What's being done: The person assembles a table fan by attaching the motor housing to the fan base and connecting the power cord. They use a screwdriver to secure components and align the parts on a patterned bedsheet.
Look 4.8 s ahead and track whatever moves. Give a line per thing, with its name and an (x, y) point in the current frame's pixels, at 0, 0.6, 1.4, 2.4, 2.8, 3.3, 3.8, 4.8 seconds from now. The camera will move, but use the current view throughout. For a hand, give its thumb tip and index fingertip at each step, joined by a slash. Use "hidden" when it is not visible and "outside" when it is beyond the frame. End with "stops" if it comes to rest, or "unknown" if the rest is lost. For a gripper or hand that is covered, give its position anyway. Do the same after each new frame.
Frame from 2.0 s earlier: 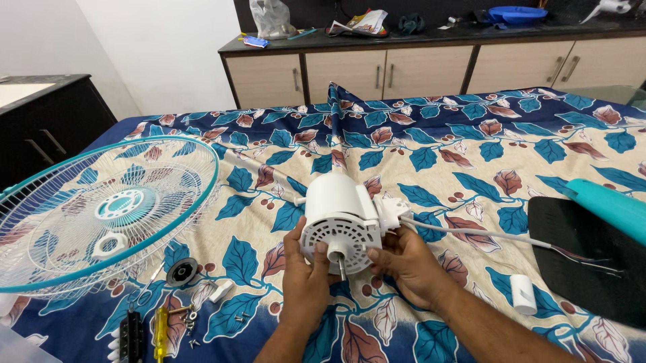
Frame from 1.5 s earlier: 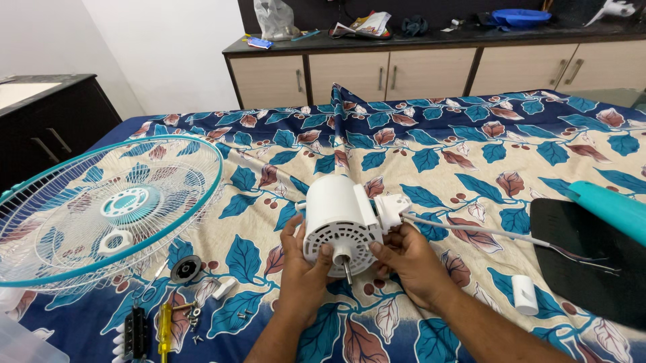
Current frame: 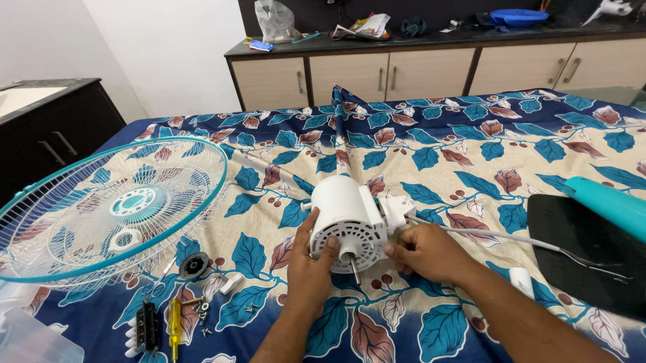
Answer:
left hand: (337, 239)/(319, 211) (341, 238)/(324, 210) (326, 228)/(326, 219) (333, 234)/(312, 209) (341, 237)/(325, 213) (346, 236)/(320, 204) (333, 229)/(329, 218) (348, 241)/(324, 214)
right hand: (385, 250)/(401, 262) (381, 262)/(377, 190) (377, 259)/(376, 208) (381, 232)/(381, 235) (386, 238)/(380, 238) (394, 253)/(386, 239) (384, 246)/(381, 222) (361, 247)/(369, 209)

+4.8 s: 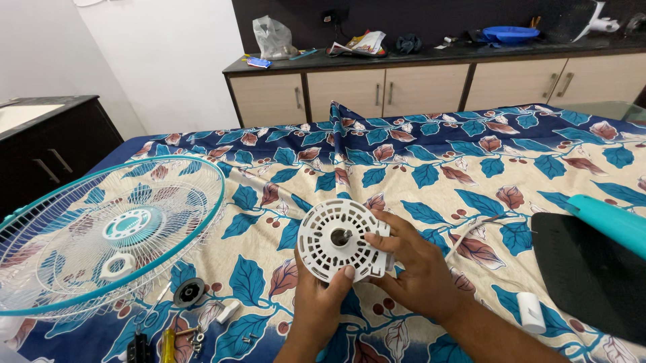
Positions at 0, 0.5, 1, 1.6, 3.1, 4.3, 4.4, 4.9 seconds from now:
white fan motor housing: (342, 240) (340, 262) (345, 275) (348, 273) (355, 255) (351, 248) stops
left hand: (349, 270)/(323, 239) (300, 261)/(317, 245) (316, 268)/(316, 248) (313, 265)/(319, 246) (342, 292)/(317, 238) (325, 274)/(315, 249) (323, 270)/(311, 245) (325, 274)/(312, 251)
right hand: (362, 277)/(370, 237) (357, 296)/(368, 226) (363, 296)/(363, 259) (364, 291)/(368, 253) (381, 332)/(374, 226) (372, 304)/(379, 225) (373, 295)/(375, 233) (375, 294)/(379, 234)

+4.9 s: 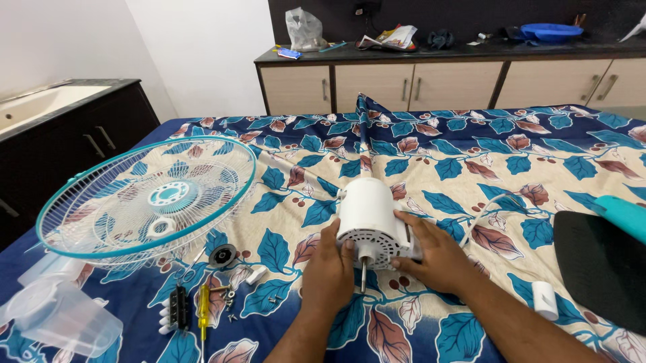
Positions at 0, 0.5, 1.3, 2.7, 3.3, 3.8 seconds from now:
white fan motor housing: (369, 222) (377, 237) stops
left hand: (348, 241)/(337, 221) (343, 308)/(328, 267) (345, 315)/(338, 286) (171, 354)/(140, 338) (177, 353)/(148, 339) (254, 308)/(239, 290)
right hand: (391, 265)/(398, 212) (410, 305)/(426, 258) (410, 310)/(423, 276) outside/(275, 318) outside/(306, 318) (435, 287)/(443, 258)

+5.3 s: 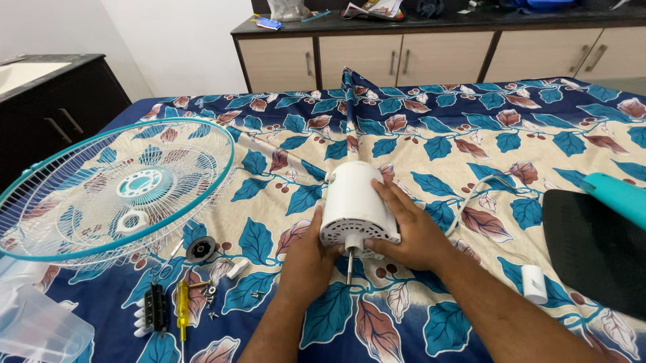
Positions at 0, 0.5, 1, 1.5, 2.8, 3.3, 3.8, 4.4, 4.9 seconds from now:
white fan motor housing: (356, 206) (357, 206) (355, 205) (340, 209) (346, 226) stops
white sleeved power cord: (467, 199) (467, 199) (467, 199) (467, 199) (456, 218) (478, 241) (465, 244) (431, 247) (398, 281)
left hand: (341, 248)/(319, 202) (341, 244)/(332, 209) (342, 245)/(334, 231) (322, 230)/(308, 231) (373, 313)/(368, 312) (379, 316)/(374, 310) (380, 315)/(372, 308) (423, 350)/(411, 292) (397, 321)/(397, 305)
right hand: (365, 246)/(375, 181) (367, 251)/(375, 182) (370, 256)/(383, 185) (355, 262)/(367, 190) (419, 274)/(414, 240) (458, 269)/(453, 250) (495, 269)/(481, 254) (423, 325)/(416, 317) (436, 315)/(425, 309)

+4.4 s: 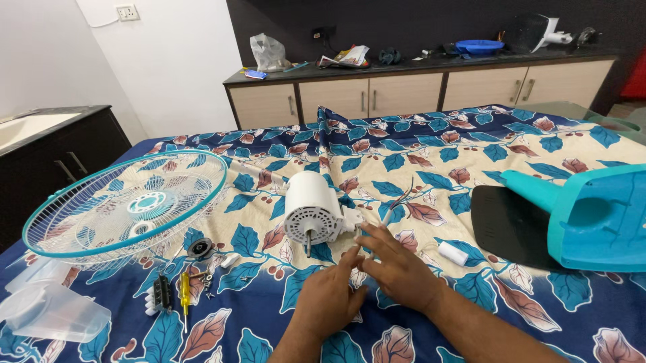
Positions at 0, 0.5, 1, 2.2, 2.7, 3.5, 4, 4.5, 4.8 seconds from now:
white sleeved power cord: (382, 228) (360, 259) (369, 253) (392, 295) (387, 292) (420, 279) (405, 260) (410, 274) (419, 280)
left hand: (367, 288)/(356, 245) (352, 276)/(352, 264) (350, 272)/(354, 252) (382, 295)/(388, 291) (386, 295)/(370, 266) (367, 283)/(365, 272) (363, 242)/(361, 242) (362, 229)/(367, 227) (361, 228)/(365, 225)
right hand: (366, 269)/(360, 263) (376, 263)/(365, 256) (394, 247)/(391, 245) (400, 301)/(405, 303) (410, 304)/(419, 301) (468, 299)/(479, 282) (433, 288)/(440, 289) (442, 295)/(441, 311) (456, 305)/(454, 323)

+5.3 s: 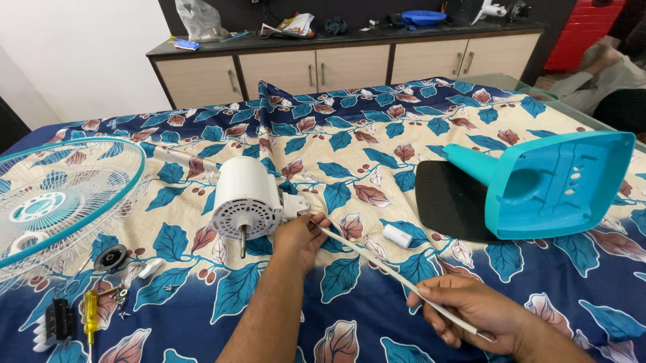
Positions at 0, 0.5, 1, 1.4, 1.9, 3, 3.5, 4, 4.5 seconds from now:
white fan motor housing: (248, 199) (248, 199) (248, 199) (252, 187) (240, 181) (196, 183) (198, 183) (207, 192) (207, 192)
white sleeved power cord: (386, 270) (384, 263) (330, 238) hidden hidden hidden (352, 251) (363, 257) (325, 198)
left hand: (307, 215)/(313, 213) (308, 242)/(300, 234) (261, 237)/(210, 219) (255, 223)/(241, 209) (246, 214)/(236, 197) (195, 208)/(155, 189) (216, 212)/(198, 196) (347, 269)/(349, 238) (298, 220)/(295, 215)
right hand: (425, 286)/(412, 305) (443, 289)/(435, 272) (332, 266)/(336, 238) (290, 231)/(293, 178) (270, 223)/(273, 169) (261, 259)/(261, 204) (335, 229)/(353, 228) (364, 210)/(367, 212) (414, 166)/(416, 170)

